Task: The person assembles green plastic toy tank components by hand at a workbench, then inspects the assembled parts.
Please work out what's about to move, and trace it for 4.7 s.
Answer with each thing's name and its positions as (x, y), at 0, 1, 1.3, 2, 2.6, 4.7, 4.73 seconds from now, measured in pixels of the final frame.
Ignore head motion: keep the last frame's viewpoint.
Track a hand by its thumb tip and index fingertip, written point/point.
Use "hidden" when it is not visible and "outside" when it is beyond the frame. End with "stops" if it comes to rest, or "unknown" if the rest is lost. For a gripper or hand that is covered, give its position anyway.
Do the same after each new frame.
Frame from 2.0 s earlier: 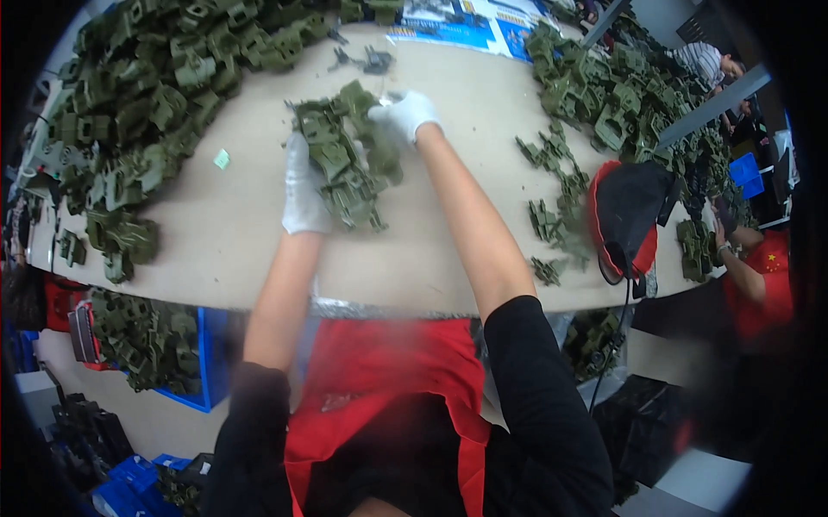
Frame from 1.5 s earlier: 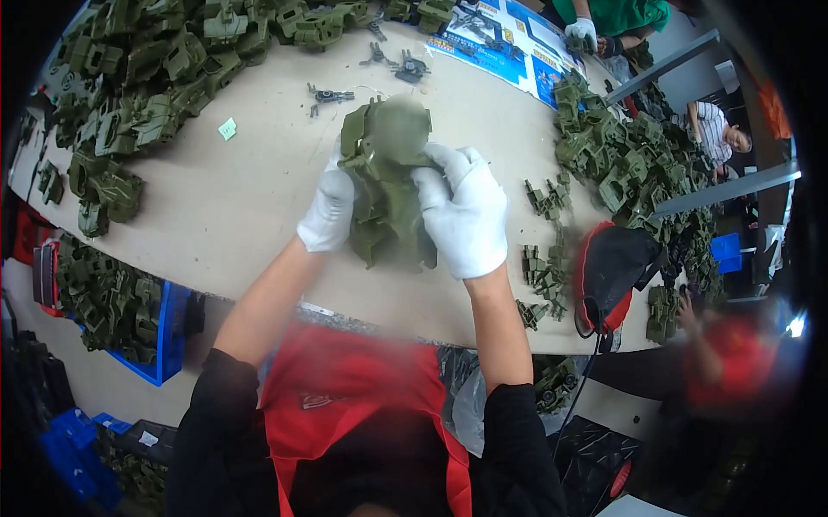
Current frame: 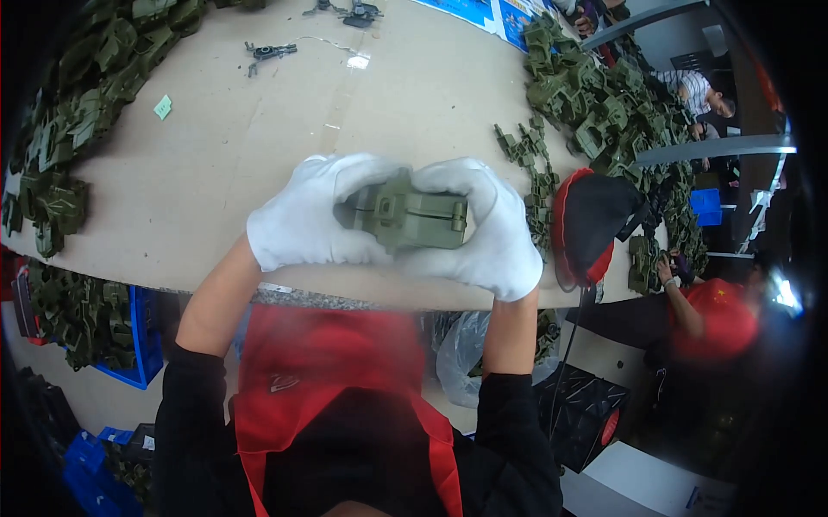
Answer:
green toy tank body shell: (404, 213) (404, 214) (415, 216) (414, 191) (402, 203) (403, 176) (390, 173)
narrow green tank side shell: (427, 222) (425, 220) (439, 219) (430, 189) (423, 185) (425, 193) (408, 192)
left hand: (382, 253)/(397, 167) (385, 242)/(386, 183) (410, 233)/(399, 168) (406, 235)/(415, 148) (402, 215)/(409, 154) (386, 183)/(368, 120) (381, 184)/(365, 122)
right hand: (414, 254)/(421, 183) (405, 256)/(431, 177) (429, 250)/(446, 154) (412, 223)/(425, 160) (416, 210)/(438, 139) (472, 189)/(519, 173) (432, 185)/(470, 152)

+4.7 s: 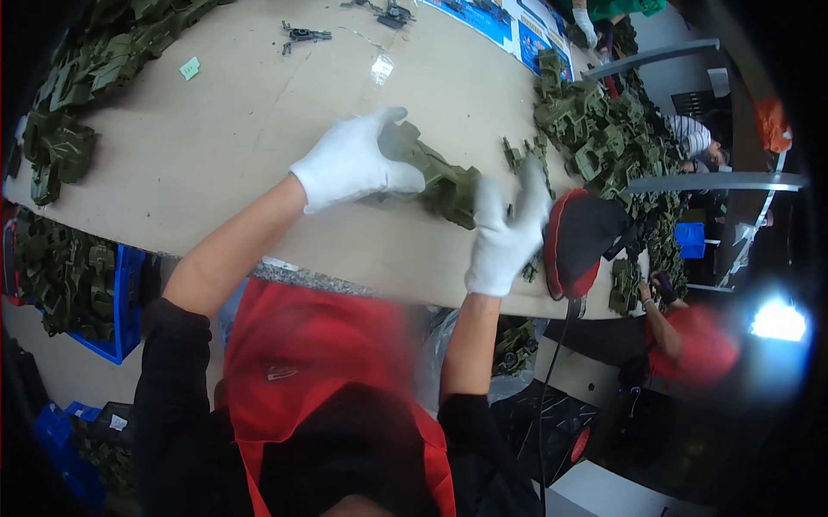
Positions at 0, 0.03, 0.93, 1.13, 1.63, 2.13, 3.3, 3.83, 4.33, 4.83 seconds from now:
green toy tank body shell: (420, 171) (408, 167) (412, 170) (421, 177) (419, 172) (429, 162) (392, 179) (387, 171) (402, 150) (402, 159)
narrow green tank side shell: (442, 187) (426, 185) (428, 191) (434, 178) (434, 168) (444, 152) (406, 193) (403, 190) (422, 151) (417, 157)
left hand: (406, 175)/(393, 115) (400, 175)/(389, 117) (404, 189)/(409, 141) (412, 194)/(420, 139) (419, 196)/(422, 128) (432, 211)/(432, 106) (404, 131)/(400, 99) (407, 154)/(403, 101) (394, 158)/(402, 95) (409, 182)/(409, 132)
right hand: (484, 190)/(528, 180) (449, 181)/(486, 156) (415, 171)/(418, 143) (425, 190)/(434, 135) (421, 194)/(431, 140) (450, 171)/(455, 116) (404, 143)/(427, 103) (402, 126)/(409, 103) (379, 180)/(420, 100) (382, 209)/(409, 132)

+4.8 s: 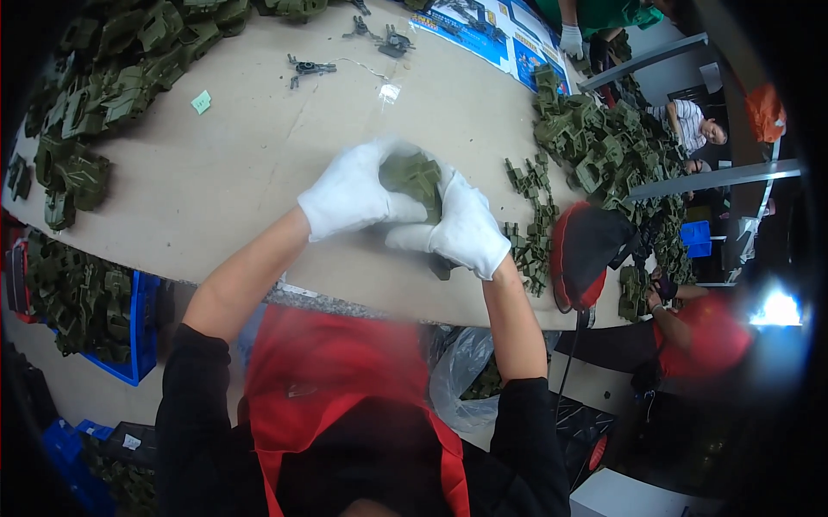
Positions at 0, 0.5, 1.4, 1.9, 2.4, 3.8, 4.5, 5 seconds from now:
green toy tank body shell: (411, 187) (408, 184) (431, 166) (538, 94) hidden hidden hidden hidden
narrow green tank side shell: (426, 185) (429, 185) (451, 165) (545, 96) hidden hidden hidden hidden
green toy tank body shell: hidden hidden hidden hidden hidden (353, 156) (390, 133) (369, 151)
narrow green tank side shell: hidden hidden hidden hidden hidden (357, 137) (410, 118) (456, 165)
left hand: (419, 210)/(416, 161) (418, 215)/(428, 146) (415, 254)/(407, 194) (400, 238)/(388, 159) (377, 235)/(369, 200) (228, 163)/(203, 140) (398, 187)/(340, 101) (365, 172)/(385, 150)
right hand: (394, 236)/(417, 161) (405, 229)/(435, 144) (417, 181)/(438, 150) (551, 111)/(528, 110) (641, 119)/(632, 111) (386, 180)/(376, 156) (401, 183)/(413, 156) (442, 194)/(461, 172)

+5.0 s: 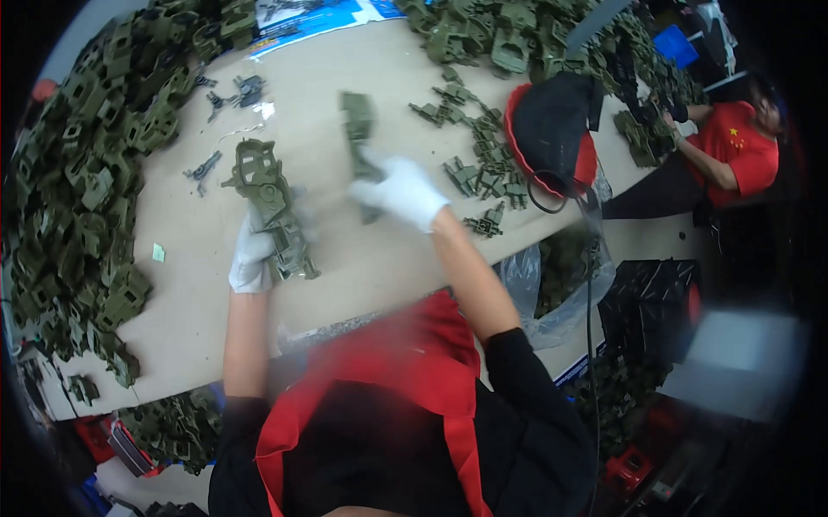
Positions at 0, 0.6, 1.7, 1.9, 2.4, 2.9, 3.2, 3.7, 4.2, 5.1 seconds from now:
green toy tank body shell: (273, 209) (282, 226) (305, 203) (316, 182) (307, 187) (296, 203) (286, 214) (291, 220) (289, 217) (260, 228)
narrow green tank side shell: (361, 153) (323, 148) (323, 148) (323, 148) (323, 148) (323, 148) (323, 148) (323, 148) (323, 148) (278, 213)
small green plastic insert: hidden (431, 155) hidden hidden hidden (404, 155) (347, 235) (327, 234) hidden hidden
left hand: (275, 234)/(292, 192) (286, 213)/(280, 179) (320, 206)/(292, 172) (333, 174)/(298, 146) (296, 174)/(267, 138) (292, 194)/(261, 159) (290, 208)/(261, 180) (297, 215)/(270, 196) (281, 198)/(272, 180) (214, 252)/(260, 167)
right hand: (362, 188)/(373, 152) (436, 164)/(437, 156) (319, 164)/(328, 154) (300, 151)/(311, 127) (398, 123)/(420, 97) (388, 176)/(389, 159) (343, 253)/(344, 230) (330, 246)/(335, 240) (340, 160)/(344, 154) (285, 200)/(270, 185)

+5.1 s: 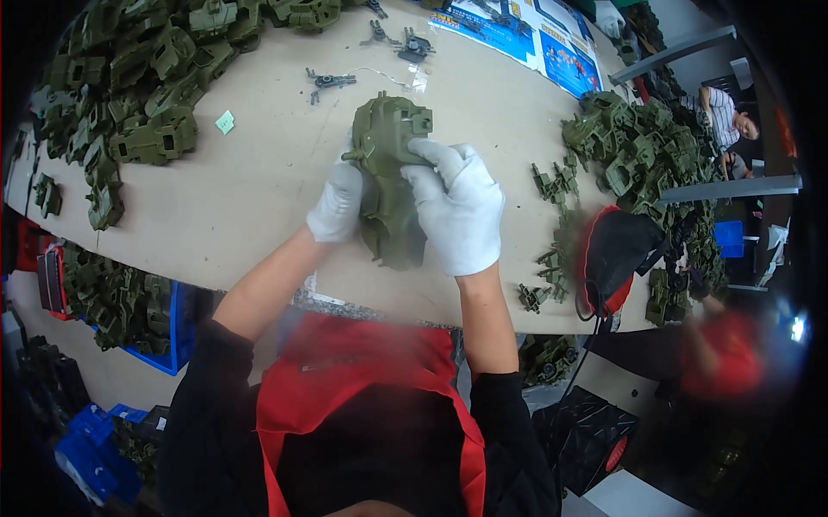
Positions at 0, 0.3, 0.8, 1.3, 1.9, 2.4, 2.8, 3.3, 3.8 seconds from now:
green toy tank body shell: (378, 178) (386, 176) (351, 156) (467, 172) (458, 248) (458, 253) (462, 249) (445, 260) (474, 266)
narrow green tank side shell: (405, 178) (405, 176) (366, 152) (476, 166) (480, 254) (471, 259) (484, 234) (472, 242) (494, 265)
left hand: (334, 169)/(403, 123) (405, 176)/(412, 139) (344, 146)/(361, 123) (371, 182)/(359, 147) (446, 279)/(452, 210) (456, 284)/(441, 235) (473, 277)/(462, 214) (470, 285)/(470, 242) (464, 293)/(474, 234)
right hand: (418, 172)/(418, 149) (411, 158)/(418, 139) (393, 213)/(398, 187) (485, 225)/(507, 172) (467, 286)/(479, 212) (467, 241)/(479, 206) (477, 252)/(487, 205) (464, 266)/(485, 197) (470, 294)/(488, 221)

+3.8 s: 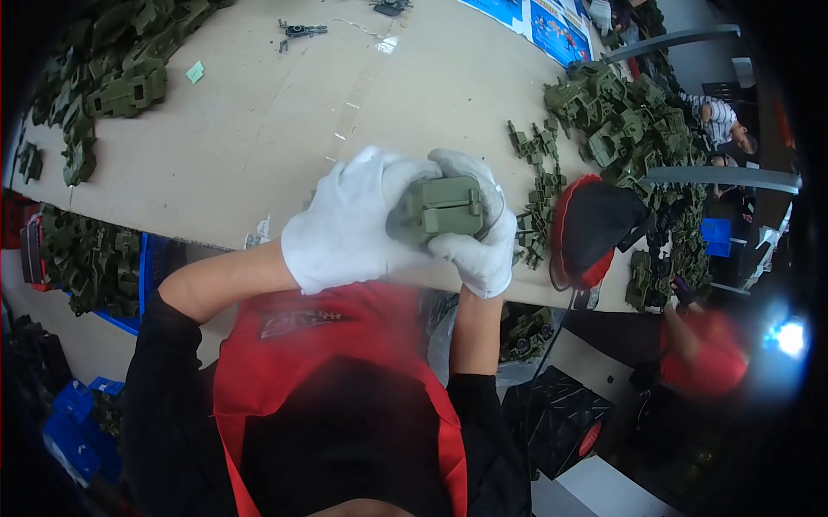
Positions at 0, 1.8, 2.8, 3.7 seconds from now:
green toy tank body shell: (430, 211) (414, 194) (421, 182) (397, 179)
narrow green tank side shell: (453, 212) (438, 205) (437, 193) (410, 190)
left hand: (419, 240)/(430, 175) (389, 221)/(388, 127) (393, 195)/(397, 130) (389, 186)/(399, 144)
right hand: (425, 243)/(445, 161) (465, 192)/(474, 161) (466, 211)/(475, 178) (396, 178)/(407, 145)

